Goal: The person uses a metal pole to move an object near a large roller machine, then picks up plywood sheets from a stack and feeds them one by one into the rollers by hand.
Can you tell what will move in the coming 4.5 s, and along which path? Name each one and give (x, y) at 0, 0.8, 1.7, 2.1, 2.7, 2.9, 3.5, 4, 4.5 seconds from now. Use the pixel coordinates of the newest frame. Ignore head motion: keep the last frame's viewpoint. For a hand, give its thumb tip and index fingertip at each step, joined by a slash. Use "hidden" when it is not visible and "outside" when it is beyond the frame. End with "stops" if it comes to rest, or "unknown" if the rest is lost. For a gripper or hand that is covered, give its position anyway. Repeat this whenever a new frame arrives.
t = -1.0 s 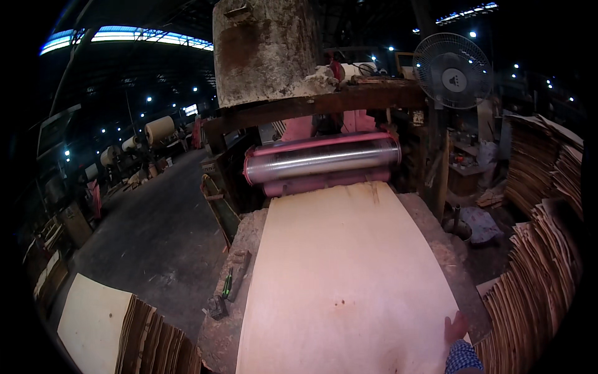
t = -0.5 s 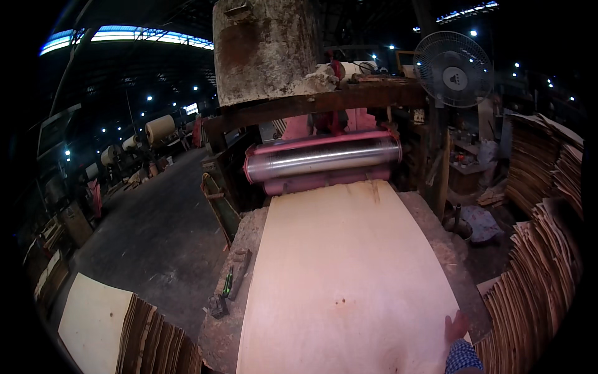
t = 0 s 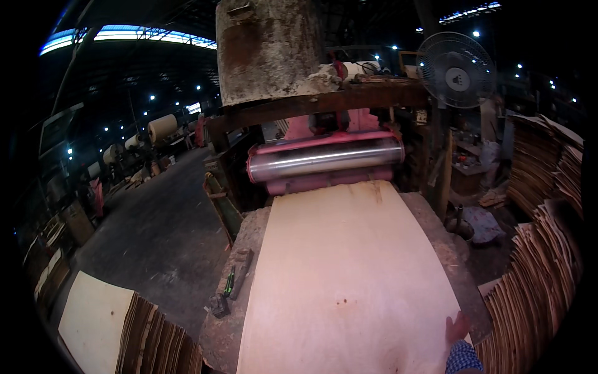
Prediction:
pale plywood veneer sheet: (346, 275) (346, 275) (346, 275) (346, 275) (346, 275) (346, 275) (346, 275) (346, 275) (341, 294)
right hand: (449, 321)/(461, 313) (449, 321)/(461, 312) (450, 321)/(462, 313) (449, 321)/(461, 312) (450, 321)/(462, 313) (450, 321)/(462, 313) (450, 321)/(461, 313) (451, 321)/(461, 314) (424, 330)/(433, 317)

